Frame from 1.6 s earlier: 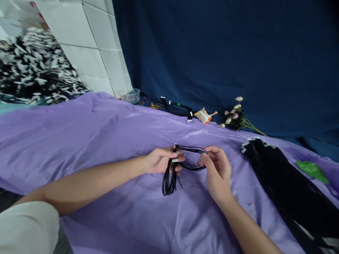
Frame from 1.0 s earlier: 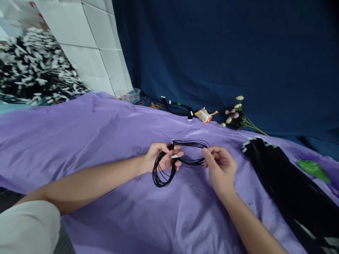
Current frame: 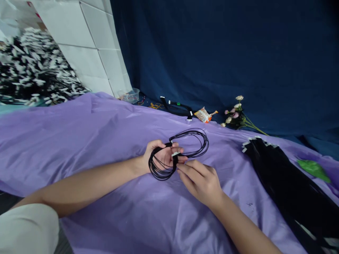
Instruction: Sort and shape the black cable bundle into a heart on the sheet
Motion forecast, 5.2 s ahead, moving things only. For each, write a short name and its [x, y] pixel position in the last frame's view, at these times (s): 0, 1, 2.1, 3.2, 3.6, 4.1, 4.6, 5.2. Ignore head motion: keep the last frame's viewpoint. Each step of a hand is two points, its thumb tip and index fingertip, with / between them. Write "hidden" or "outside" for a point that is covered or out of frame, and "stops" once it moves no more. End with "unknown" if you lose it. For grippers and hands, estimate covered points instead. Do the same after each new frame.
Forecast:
black cable bundle with white connectors: [177, 153] [178, 157] [183, 163] [185, 166] [187, 165] [186, 169] [184, 166] [181, 165]
left hand: [163, 147]/[173, 146] [164, 150]/[175, 150] [175, 148]/[183, 157] [186, 167]/[184, 158] [188, 172]/[182, 157] [188, 186]/[182, 159] [183, 158]/[183, 158] [176, 160]/[176, 159]
right hand: [183, 171]/[176, 167] [185, 170]/[179, 169] [189, 159]/[188, 167] [190, 164]/[194, 167] [186, 168]/[191, 176] [196, 157]/[197, 164] [190, 160]/[194, 167] [203, 150]/[207, 163]

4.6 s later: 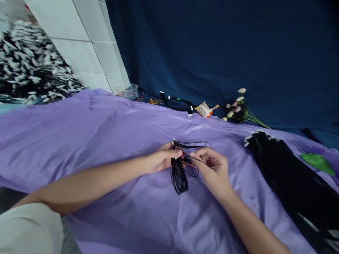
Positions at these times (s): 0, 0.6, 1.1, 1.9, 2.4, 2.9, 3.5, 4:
black cable bundle with white connectors: [184, 161] [182, 160] [179, 158] [179, 157] [178, 157] [178, 158] stops
left hand: [184, 153]/[184, 153] [176, 155]/[177, 154] [177, 146]/[177, 151] [175, 145]/[174, 148] [175, 146]/[174, 148] [175, 146]/[173, 150] [178, 140]/[180, 157] [178, 146]/[178, 154]
right hand: [190, 154]/[195, 161] [204, 145]/[209, 157] [204, 151]/[205, 149] [189, 170]/[180, 165] [186, 169]/[180, 167] [188, 166]/[182, 166] [201, 148]/[201, 152] [208, 147]/[207, 150]

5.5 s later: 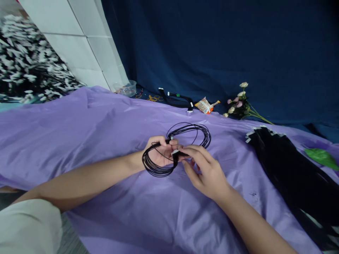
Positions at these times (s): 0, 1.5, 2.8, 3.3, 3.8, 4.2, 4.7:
black cable bundle with white connectors: [176, 149] [188, 138] [188, 137] [192, 144] [189, 147] stops
left hand: [165, 145]/[171, 144] [186, 149]/[183, 152] [188, 152]/[184, 157] [188, 163]/[185, 167] [185, 158]/[186, 160] [170, 133]/[168, 136] [172, 129]/[169, 135]
right hand: [186, 163]/[181, 150] [195, 151]/[188, 147] [188, 155]/[188, 156] [196, 153]/[199, 152] [203, 149]/[200, 136] [202, 152]/[193, 149] [199, 156]/[185, 154]

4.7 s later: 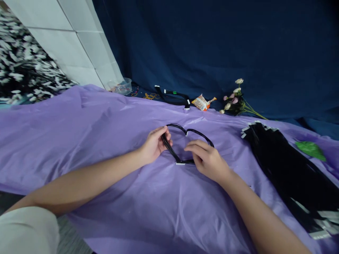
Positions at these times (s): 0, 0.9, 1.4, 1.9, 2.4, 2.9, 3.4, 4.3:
right hand: [197, 153]/[184, 151] [181, 161]/[182, 161] [198, 144]/[203, 127] [198, 142]/[190, 133] [182, 160]/[178, 159] [182, 163]/[181, 162] [180, 163]/[180, 163] [179, 161]/[179, 160]

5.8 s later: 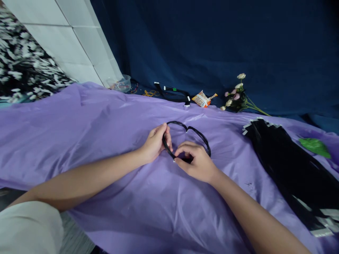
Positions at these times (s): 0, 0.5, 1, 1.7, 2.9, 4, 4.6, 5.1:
left hand: [167, 123]/[169, 133] [178, 140]/[175, 138] [180, 154]/[175, 149] stops
right hand: [178, 160]/[175, 157] [177, 159]/[177, 158] [180, 159]/[180, 159] [200, 144]/[192, 129] [177, 160]/[176, 160] [199, 147]/[189, 140] [176, 159]/[177, 157] [176, 159]/[178, 158]

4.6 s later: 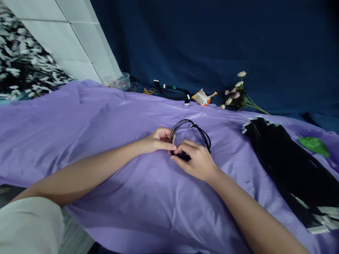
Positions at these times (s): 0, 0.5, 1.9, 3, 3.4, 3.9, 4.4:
right hand: [175, 157]/[176, 155] [175, 156]/[177, 156] [198, 143]/[187, 134] [176, 158]/[176, 158] [177, 157]/[177, 159] [176, 156]/[177, 159] [175, 159]/[176, 162]

